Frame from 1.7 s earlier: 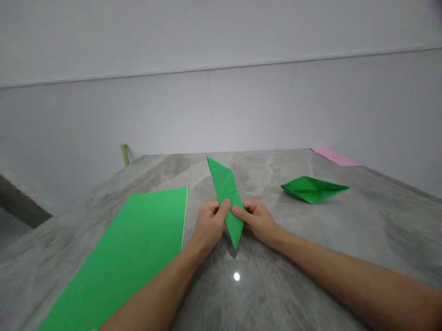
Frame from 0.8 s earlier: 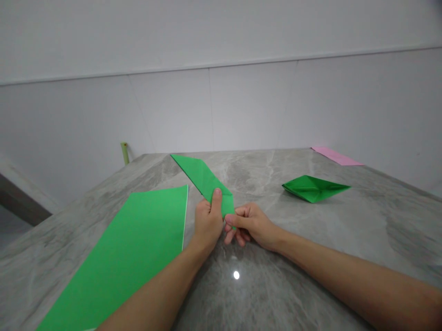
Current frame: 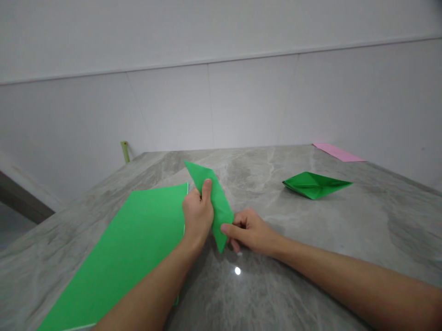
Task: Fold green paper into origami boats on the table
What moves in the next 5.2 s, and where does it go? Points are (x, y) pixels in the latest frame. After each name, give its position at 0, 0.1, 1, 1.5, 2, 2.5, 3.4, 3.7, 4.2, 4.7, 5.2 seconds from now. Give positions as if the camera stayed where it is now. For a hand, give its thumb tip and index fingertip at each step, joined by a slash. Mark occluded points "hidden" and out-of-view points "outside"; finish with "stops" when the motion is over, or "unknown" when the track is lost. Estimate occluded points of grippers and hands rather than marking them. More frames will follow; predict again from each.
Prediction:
green origami paper boat: (216, 200) (221, 204) (231, 224) (228, 234) (232, 222) (233, 216) (235, 213) (238, 215) stops
left hand: (209, 181)/(208, 205) (218, 183)/(212, 207) (235, 198)/(235, 214) (243, 209)/(235, 229) (229, 197)/(225, 216) (231, 194)/(240, 194) (234, 200)/(238, 194) (237, 209)/(240, 193) (234, 210)/(240, 203) (232, 210)/(238, 205) (232, 211)/(238, 207)
right hand: (218, 229)/(233, 251) (221, 226)/(237, 248) (236, 202)/(252, 215) (244, 187)/(249, 199) (233, 201)/(232, 194) (227, 215)/(230, 192) (242, 207)/(236, 195) (239, 208)/(234, 198) stops

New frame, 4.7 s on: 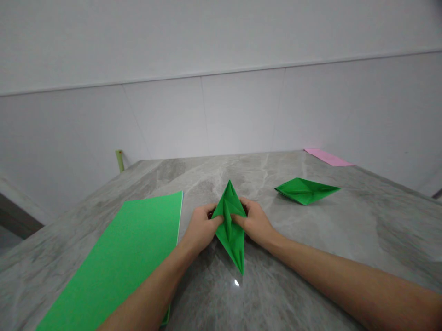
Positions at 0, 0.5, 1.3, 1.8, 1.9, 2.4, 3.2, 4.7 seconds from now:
green origami paper boat: (231, 224) (230, 225) (234, 221) (231, 217) (229, 215) (231, 214) (237, 218) (227, 211)
left hand: (226, 219)/(232, 213) (225, 220)/(231, 215) (228, 210)/(235, 214) (224, 205)/(231, 211) (222, 201)/(227, 209) (227, 205)/(228, 210) (228, 206)/(238, 213) (217, 200)/(228, 203)
right hand: (232, 217)/(227, 208) (232, 218)/(227, 209) (230, 216)/(229, 209) (233, 207)/(236, 191) (234, 207)/(235, 196) (233, 209)/(233, 212) (231, 213)/(229, 205) (233, 209)/(231, 209)

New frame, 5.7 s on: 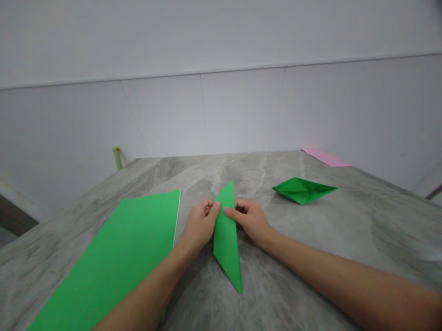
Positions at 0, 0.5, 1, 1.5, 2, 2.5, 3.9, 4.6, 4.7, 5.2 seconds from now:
green origami paper boat: (227, 233) (217, 241) (218, 247) (220, 238) (229, 222) (213, 201) (233, 191) (226, 214) (227, 218) (224, 230)
left hand: (221, 202)/(218, 214) (221, 204)/(218, 219) (225, 208)/(220, 221) (222, 204)/(220, 215) (232, 215)/(225, 227) (207, 200)/(209, 202) (222, 200)/(216, 202) (236, 218)/(233, 225) (234, 215)/(233, 222) (236, 216)/(235, 228)
right hand: (223, 210)/(228, 217) (232, 197)/(241, 210) (233, 196)/(241, 214) (229, 197)/(238, 212) (230, 199)/(233, 203) (239, 189)/(241, 178) (224, 202)/(226, 209) (225, 206)/(229, 215) (224, 207)/(230, 217) (226, 204)/(231, 212)

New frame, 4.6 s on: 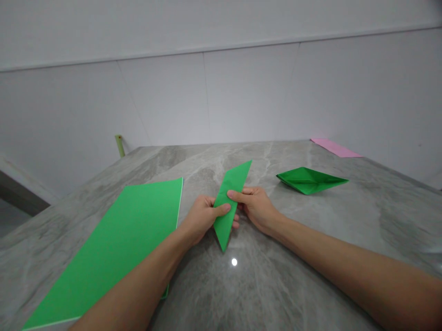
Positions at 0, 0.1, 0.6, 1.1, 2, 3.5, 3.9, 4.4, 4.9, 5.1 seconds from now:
green origami paper boat: (229, 202) (229, 206) (226, 218) (220, 234) (224, 243) (230, 200) (221, 206) (206, 189) (218, 199) (226, 215)
left hand: (238, 206)/(235, 213) (237, 203)/(236, 210) (239, 204)/(237, 216) (227, 200)/(219, 218) (225, 201)/(220, 214) (230, 199)/(229, 211) (213, 187)/(214, 206) (192, 179)/(198, 197) (204, 181)/(210, 200) (222, 190)/(224, 209)
right hand: (227, 194)/(231, 203) (226, 195)/(232, 205) (229, 192)/(233, 201) (239, 179)/(244, 185) (237, 185)/(247, 202) (228, 192)/(229, 203) (215, 214)/(225, 222) (214, 235)/(224, 245) (216, 212)/(231, 230) (227, 194)/(237, 208)

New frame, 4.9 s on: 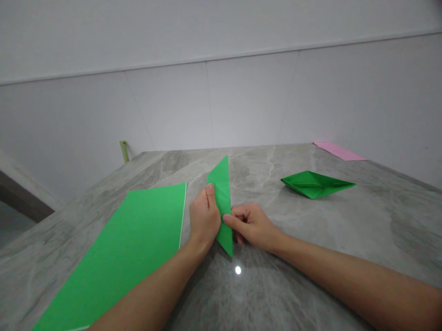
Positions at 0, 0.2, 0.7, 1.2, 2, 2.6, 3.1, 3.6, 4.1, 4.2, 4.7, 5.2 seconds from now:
green origami paper boat: (222, 204) (231, 220) (227, 232) (227, 211) (231, 214) (232, 212) (231, 211) (229, 207) (229, 196) (229, 196) (225, 197) (225, 198)
left hand: (209, 186)/(214, 204) (227, 195)/(229, 214) (223, 193)/(224, 211) (236, 201)/(224, 193) (230, 205)/(232, 203) (228, 209)/(230, 211) (235, 209)/(235, 206) (234, 207)/(232, 206) (222, 192)/(220, 195) (222, 195)/(221, 197) (216, 192)/(217, 200) (221, 197)/(223, 198)
right hand: (221, 217)/(237, 235) (232, 198)/(242, 213) (251, 175)/(250, 187) (231, 207)/(235, 216) (235, 208)/(236, 215) (237, 206)/(237, 213) unknown

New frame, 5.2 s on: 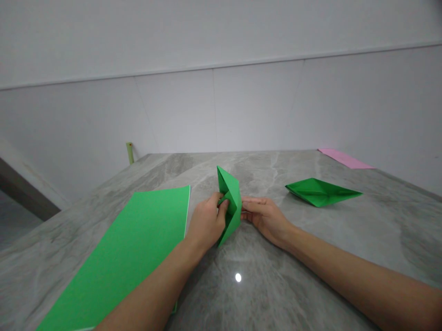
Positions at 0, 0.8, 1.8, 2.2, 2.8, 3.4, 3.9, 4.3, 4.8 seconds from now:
green origami paper boat: (230, 203) (227, 208) (232, 202) (233, 203) (239, 204) (244, 218) (227, 214) (252, 206) (330, 169)
left hand: (226, 201)/(228, 202) (228, 206)/(226, 209) (228, 209)/(228, 208) (230, 210)/(230, 206) (231, 200)/(229, 201) (236, 208)/(244, 195) (234, 201)/(231, 194) (248, 193)/(245, 190) (286, 193)/(299, 178)
right hand: (241, 204)/(236, 208) (238, 207)/(235, 212) (242, 218)/(234, 209) (246, 223)/(233, 208) (243, 205)/(239, 199) (241, 210)/(237, 205) (232, 219)/(237, 209) (249, 205)/(252, 202) (335, 168)/(330, 174)

